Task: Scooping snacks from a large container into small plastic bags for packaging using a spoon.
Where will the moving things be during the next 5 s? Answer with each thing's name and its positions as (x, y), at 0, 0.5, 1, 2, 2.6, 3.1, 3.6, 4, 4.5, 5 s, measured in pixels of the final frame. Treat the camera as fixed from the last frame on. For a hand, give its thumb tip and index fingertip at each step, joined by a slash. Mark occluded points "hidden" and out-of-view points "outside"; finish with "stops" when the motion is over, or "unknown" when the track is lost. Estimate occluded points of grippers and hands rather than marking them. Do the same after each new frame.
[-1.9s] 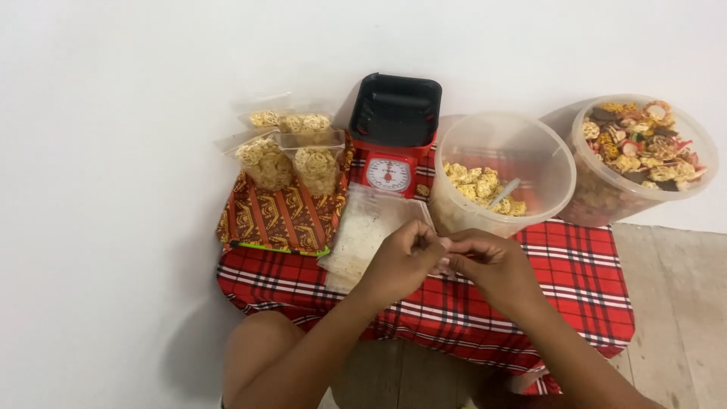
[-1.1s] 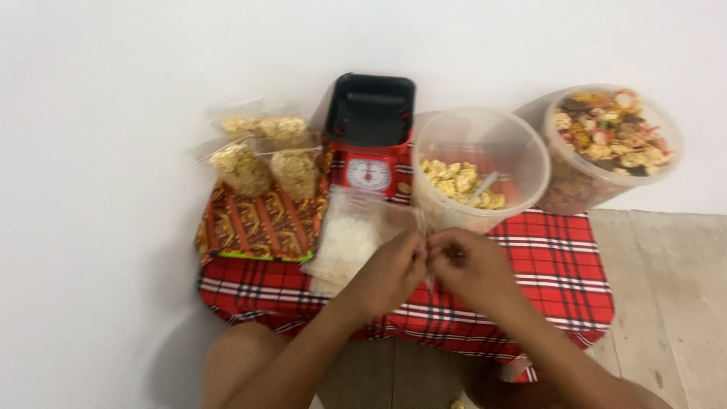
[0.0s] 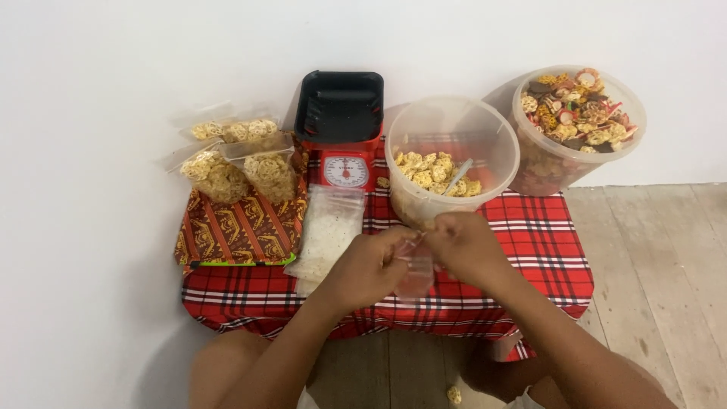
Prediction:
clear plastic zip bag: (415, 268) (409, 254) (402, 248) (362, 199) (360, 198) (368, 210) (381, 198) (362, 218) (354, 207) (413, 196)
left hand: (402, 258)/(419, 242) (379, 258)/(398, 229) (401, 213)/(383, 190) (358, 197)/(389, 207) (386, 219)/(389, 213) (379, 211)/(390, 218) (420, 255)/(369, 239) (410, 246)/(381, 253) (383, 232)/(380, 253) (418, 270)/(411, 266)
right hand: (431, 237)/(439, 253) (408, 280)/(399, 225) (395, 303)/(402, 223) (399, 270)/(388, 244) (410, 245)/(409, 248) (411, 247)/(422, 240) (422, 233)/(423, 237) (409, 255)/(406, 259) (423, 233)/(421, 243) (427, 231)/(403, 218)

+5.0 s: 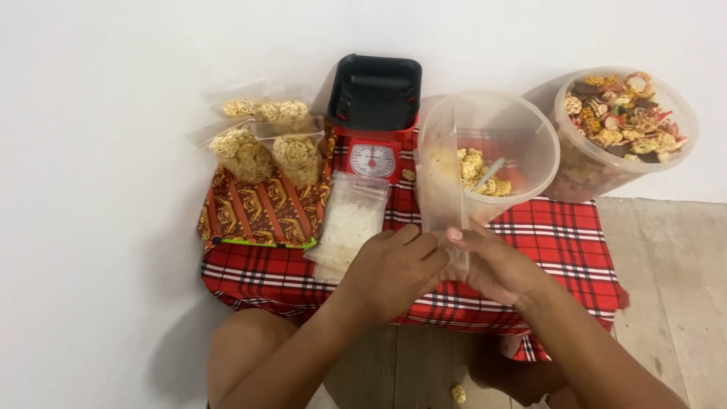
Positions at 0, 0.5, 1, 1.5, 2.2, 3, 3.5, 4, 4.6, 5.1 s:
clear plastic zip bag: (443, 191) (399, 215) (389, 213) (388, 211) (370, 195) (384, 228) (395, 218) (376, 193) (378, 207) (406, 228)
metal spoon: (488, 175) (488, 175) (488, 175) (488, 175) (488, 175) (488, 175) (488, 175) (487, 187) (485, 193) (469, 157)
left hand: (443, 267)/(435, 262) (433, 242)/(408, 185) (395, 202)/(374, 163) (395, 195)/(381, 176) (317, 163)/(324, 158) (372, 193)/(364, 171) (410, 209)/(387, 159) (409, 187)/(378, 145) (404, 202)/(387, 157) (431, 230)/(431, 189)
right hand: (454, 228)/(428, 213) (406, 289)/(414, 216) (405, 297)/(415, 218) (410, 272)/(406, 248) (413, 260)/(440, 244) (412, 299)/(440, 193) (402, 299)/(415, 206) (509, 187)/(505, 182) (513, 184)/(506, 184) (497, 157)/(492, 154)

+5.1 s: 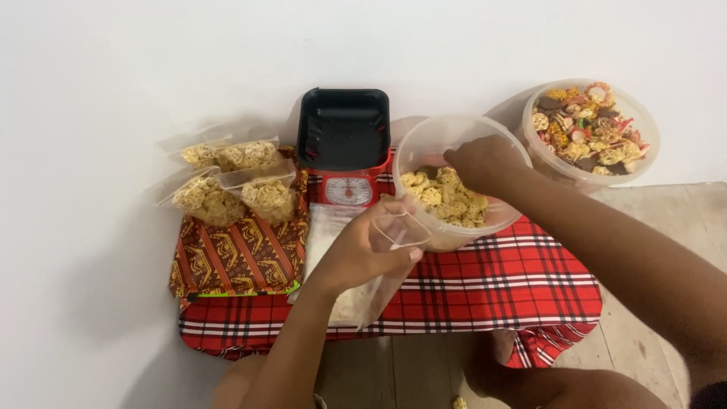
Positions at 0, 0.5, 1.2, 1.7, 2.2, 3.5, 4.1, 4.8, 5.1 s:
clear plastic zip bag: (390, 259) (395, 256) (399, 258) (406, 265) (392, 238) (390, 249) (387, 250) (401, 266) (426, 268)
metal spoon: (441, 169) (456, 177) (481, 189) (460, 205) (477, 202) (464, 210) (474, 212) (502, 202) (482, 209)
left hand: (415, 259)/(410, 215) (424, 255)/(414, 208) (429, 257)/(419, 217) (432, 256)/(421, 212) (412, 259)/(393, 207) (420, 248)/(399, 195) (420, 246)/(398, 194) (432, 267)/(426, 212) (446, 264)/(432, 219)
right hand: (467, 165)/(463, 162) (498, 166)/(473, 170) (517, 178)/(519, 178) (484, 196)/(499, 197) (509, 192)/(520, 206) (476, 199)/(482, 200) (500, 201)/(510, 211) (528, 190)/(531, 185) (501, 198)/(506, 200)

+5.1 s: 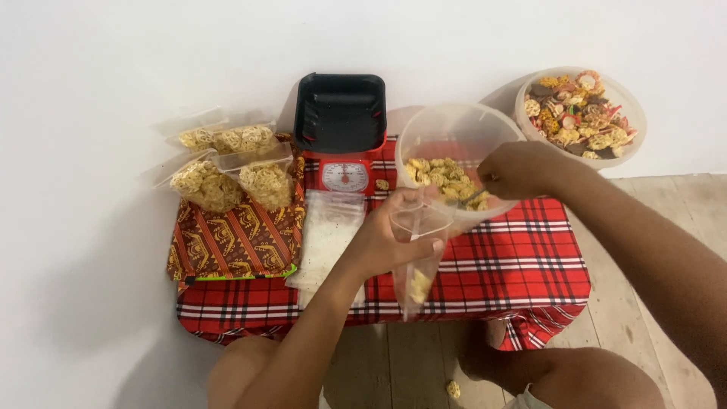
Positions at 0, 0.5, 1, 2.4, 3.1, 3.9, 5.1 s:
clear plastic zip bag: (419, 252) (377, 232) (371, 225) (371, 210) (366, 207) (385, 207) (367, 208)
metal spoon: (473, 197) (467, 177) (445, 183) (465, 134) (445, 169) (455, 146) (454, 178)
left hand: (438, 248)/(424, 205) (402, 235)/(388, 190) (397, 228)/(381, 183) (409, 224)/(368, 169) (401, 217)/(361, 168) (415, 233)/(378, 178) (405, 222)/(361, 171)
right hand: (491, 187)/(496, 189) (496, 171)/(499, 169) (462, 176)/(472, 177) (506, 120)/(515, 124) (465, 164)/(479, 169) (497, 134)/(499, 145) (476, 169)/(482, 169)

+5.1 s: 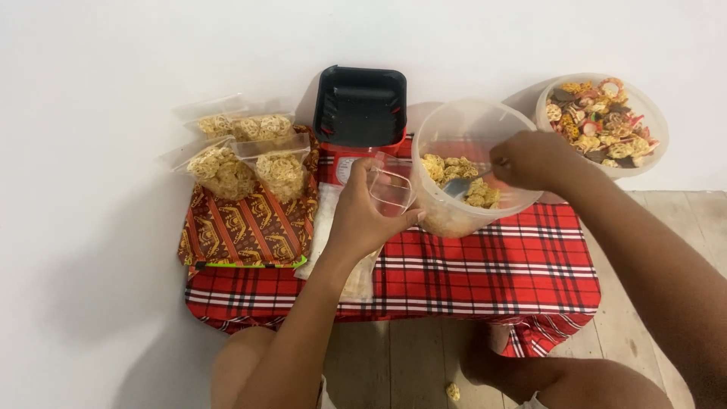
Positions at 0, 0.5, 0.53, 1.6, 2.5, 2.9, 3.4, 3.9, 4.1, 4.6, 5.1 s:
clear plastic zip bag: (387, 202) (391, 202) (391, 202) (408, 211) (405, 207) (404, 213) (403, 210) stops
metal spoon: (473, 180) (476, 195) (477, 195) (461, 169) (480, 184) (488, 169) (476, 152) (476, 190) stops
left hand: (426, 219)/(384, 165) (428, 219)/(387, 165) (428, 220)/(388, 166) (431, 239)/(408, 178) (430, 235)/(399, 176) (425, 241)/(403, 181) (428, 236)/(400, 177) stops
right hand: (497, 172)/(502, 172) (495, 184)/(499, 186) (497, 183)/(500, 185) (498, 159)/(532, 177) (511, 171)/(510, 174) (530, 159)/(527, 168) (514, 141)/(540, 146) (494, 181)/(493, 180) (494, 180)/(492, 181) (496, 185)/(495, 182) (497, 180)/(499, 181)

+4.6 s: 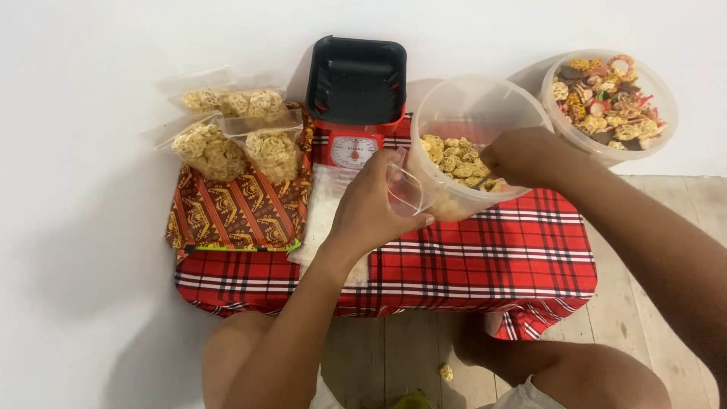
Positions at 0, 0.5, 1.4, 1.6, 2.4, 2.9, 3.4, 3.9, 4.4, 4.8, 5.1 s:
clear plastic zip bag: (403, 195) (403, 197) (424, 209) (429, 210) (430, 208) (426, 210) (422, 222) stops
metal spoon: (483, 181) (483, 180) (510, 158) (478, 173) (486, 144) (489, 130) (496, 148) (503, 163) (508, 177) (494, 183) hidden
left hand: (433, 223)/(400, 160) (434, 226)/(401, 162) (438, 238)/(421, 179) (448, 236)/(423, 176) (448, 229)/(439, 175) (448, 226)/(438, 172) (446, 225)/(431, 181) (444, 224)/(437, 174) (447, 227)/(439, 171) (447, 229)/(439, 172) (446, 233)/(438, 179)
right hand: (499, 173)/(498, 170) (501, 168)/(503, 170) (555, 143)/(573, 159) (513, 159)/(536, 167) (486, 148)/(473, 136) (538, 121)/(530, 132) (500, 160)/(499, 160) (503, 168)/(509, 163) (507, 167)/(520, 162) (518, 155)/(526, 149) (513, 169)/(521, 155)

